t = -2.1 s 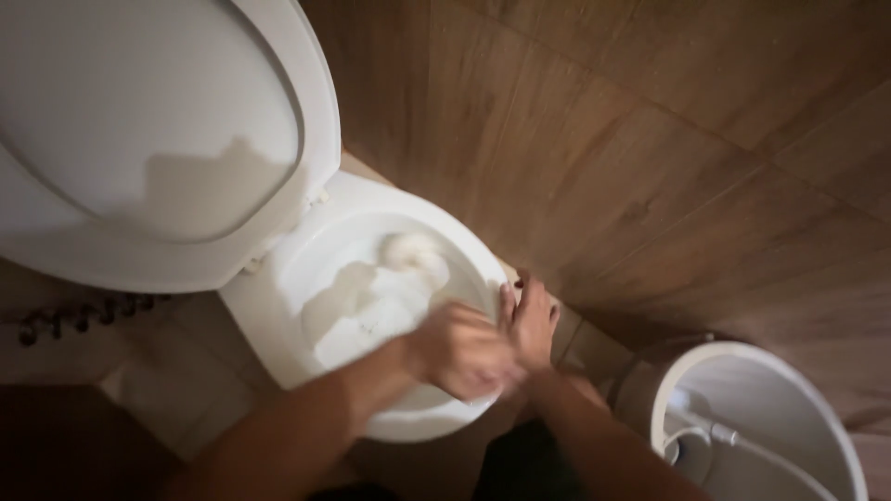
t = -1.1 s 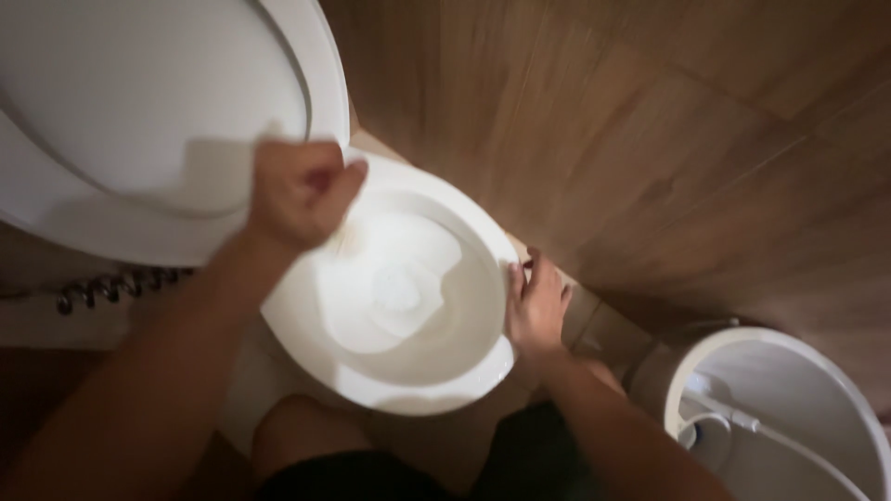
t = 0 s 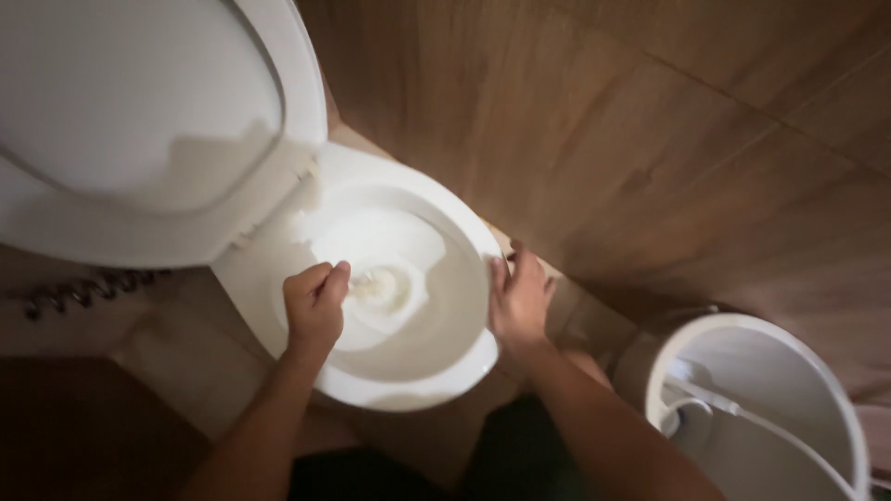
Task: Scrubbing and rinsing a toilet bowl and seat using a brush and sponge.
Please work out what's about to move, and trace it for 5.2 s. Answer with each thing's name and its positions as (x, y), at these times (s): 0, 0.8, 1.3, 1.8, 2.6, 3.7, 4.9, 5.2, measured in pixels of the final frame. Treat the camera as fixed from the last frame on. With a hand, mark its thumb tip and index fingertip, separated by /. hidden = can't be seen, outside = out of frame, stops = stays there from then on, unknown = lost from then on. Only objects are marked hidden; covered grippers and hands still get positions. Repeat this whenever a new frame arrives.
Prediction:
white toilet brush: (358, 285) (435, 290) (420, 291) (412, 277) (380, 240) hidden (372, 300) (400, 291)
left hand: (344, 267)/(345, 296) (383, 253)/(370, 292) (365, 315)/(368, 278) (367, 268)/(344, 307) (346, 245)/(357, 261) (387, 223)/(361, 250) (370, 187)/(351, 214) (348, 214)/(337, 255)
right hand: (500, 257)/(513, 247) (495, 289)/(497, 277) (376, 317)/(374, 297) (386, 284)/(398, 278) (386, 261)/(391, 250) (310, 270)/(302, 269) (332, 303)/(343, 324) (372, 304)/(382, 309)

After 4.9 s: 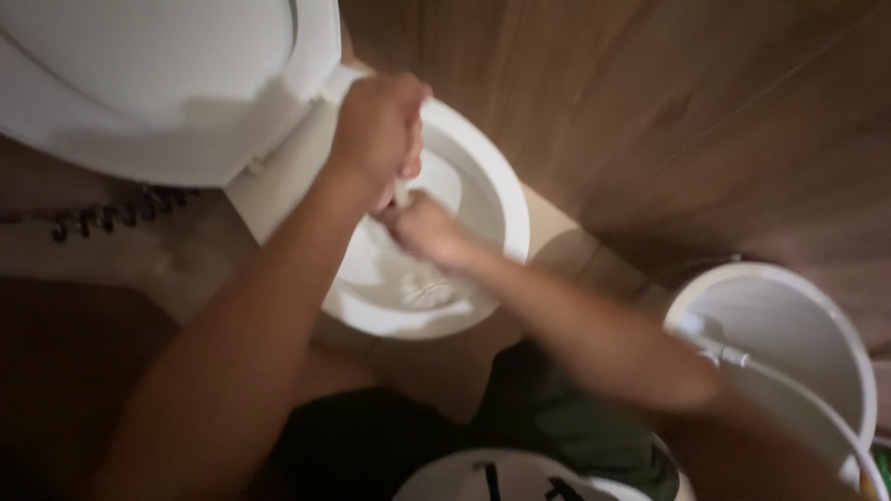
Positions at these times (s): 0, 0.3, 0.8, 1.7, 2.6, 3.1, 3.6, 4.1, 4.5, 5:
white toilet brush: (406, 216) (435, 209) (422, 223) (376, 175) (383, 197) (387, 208) (405, 191) (424, 173) (424, 199) (454, 242)
left hand: (410, 87)/(389, 116) (386, 116)/(374, 159) (331, 220)/(327, 255) (493, 201)/(468, 213) (432, 112)/(411, 141) (438, 207)/(432, 211) (389, 135)/(389, 174) (397, 125)/(395, 158) (425, 143)/(418, 177) (392, 185)/(406, 230)
right hand: (366, 222)/(377, 243) (405, 224)/(414, 232) (408, 239)/(402, 226) (353, 191)/(368, 214) (390, 177)/(367, 158) (379, 214)/(390, 225) (395, 192)/(394, 190) (413, 192)/(418, 196) (431, 217)/(421, 184) (634, 236)/(643, 225)

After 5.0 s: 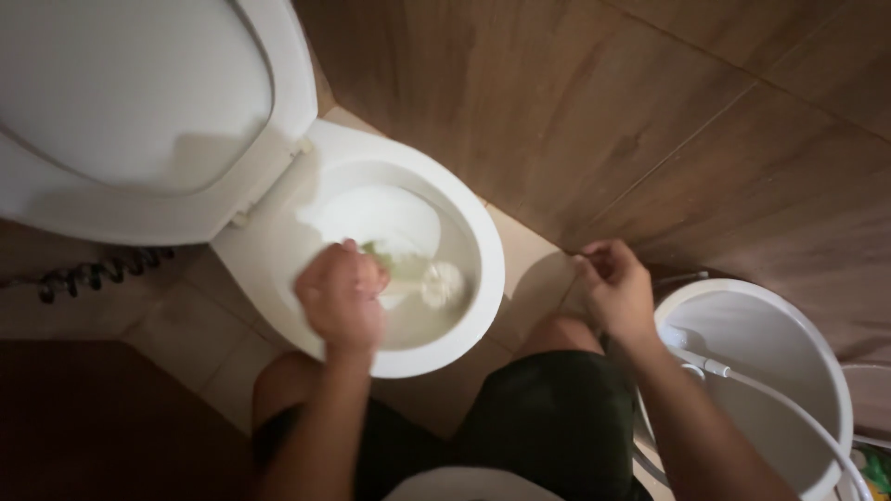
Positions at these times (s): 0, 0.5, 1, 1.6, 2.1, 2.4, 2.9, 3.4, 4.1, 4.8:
white toilet brush: (404, 285) (375, 257) (403, 289) (384, 269) (351, 259) (355, 260) (361, 261) (379, 270) (406, 290) (354, 221)
left hand: (340, 237)/(356, 278) (375, 211)/(377, 243) (361, 259)/(366, 296) (408, 244)/(404, 255) (316, 207)/(318, 226) (372, 259)/(371, 266) (335, 258)/(325, 273) (349, 271)/(339, 286) (357, 322)/(338, 334) (309, 233)/(297, 250)
right hand: (575, 262)/(582, 251) (552, 265)/(559, 259) (530, 262)/(537, 262) (557, 272)/(562, 269) (574, 289)/(576, 281) (509, 286)/(510, 276) (552, 250)/(561, 234) (569, 278)/(573, 270) (506, 260)/(505, 251) (496, 257)/(503, 243)

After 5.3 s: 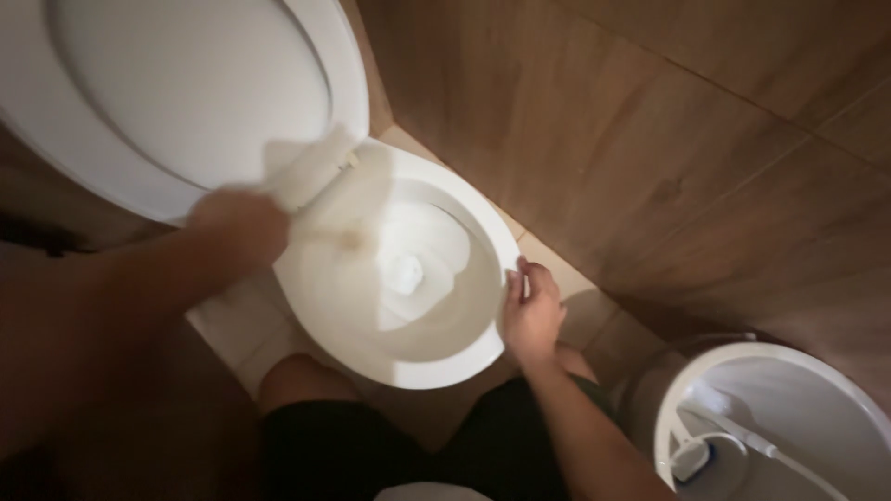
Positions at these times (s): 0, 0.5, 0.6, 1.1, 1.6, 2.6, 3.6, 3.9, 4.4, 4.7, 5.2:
white toilet brush: (315, 237) (359, 314) (316, 265) (407, 324) (379, 328) (307, 244) (412, 219) (424, 230) (433, 245) (416, 316) (386, 271)
left hand: (283, 226)/(271, 242) (326, 300)/(308, 313) (293, 271)/(278, 283) (345, 320)/(322, 334) (327, 289)/(340, 276) (271, 223)/(262, 228) (362, 184)/(351, 199) (370, 196)/(362, 213) (386, 215)/(375, 230) (349, 306)/(334, 324) (362, 285)/(356, 297)

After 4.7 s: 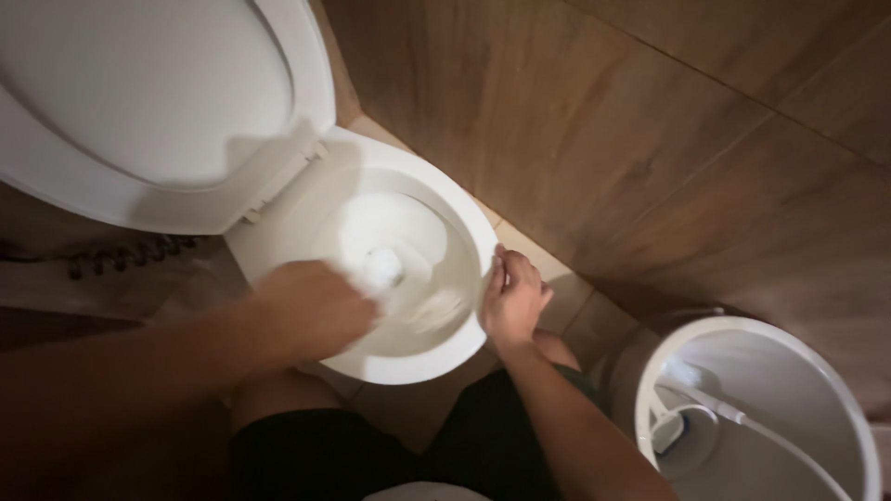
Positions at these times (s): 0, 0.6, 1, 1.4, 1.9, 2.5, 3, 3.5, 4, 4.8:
white toilet brush: (397, 312) (364, 265) (382, 272) (318, 296) (368, 272) (366, 283) (319, 231) (324, 208) (351, 228) (389, 245)
left hand: (328, 305)/(312, 324) (339, 281)/(333, 294) (358, 277)/(350, 287) (281, 295)/(272, 309) (349, 306)/(344, 316) (339, 301)/(331, 316) (284, 220)/(275, 235) (285, 196)/(279, 207) (317, 211)/(311, 224) (369, 235)/(359, 249)

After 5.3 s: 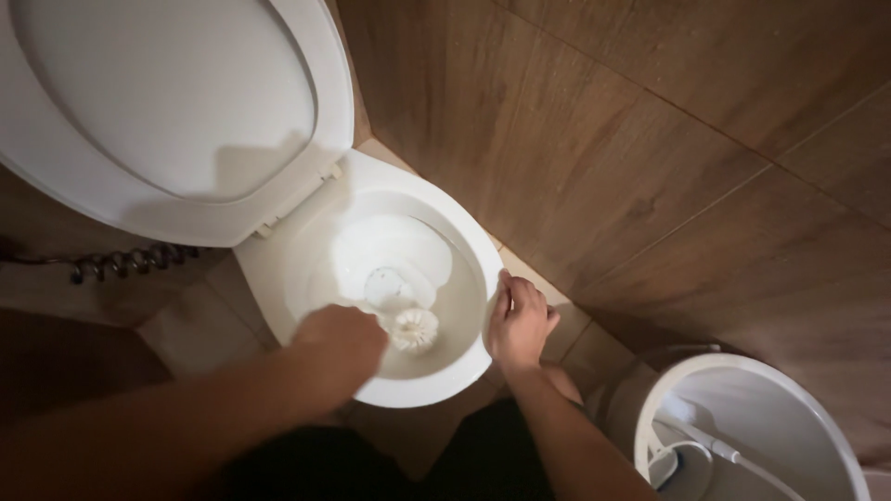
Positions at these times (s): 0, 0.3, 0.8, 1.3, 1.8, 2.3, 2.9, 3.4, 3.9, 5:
white toilet brush: (388, 334) (377, 290) (404, 352) (416, 244) (322, 298) (373, 337) (336, 212) (375, 277) (317, 251) (390, 273)
left hand: (357, 345)/(345, 361) (355, 296)/(350, 308) (356, 380)/(348, 382) (384, 263)/(376, 260) (283, 287)/(271, 300) (329, 332)/(310, 351) (310, 211)/(302, 222) (343, 279)/(336, 288) (267, 257)/(249, 275) (399, 303)/(405, 309)

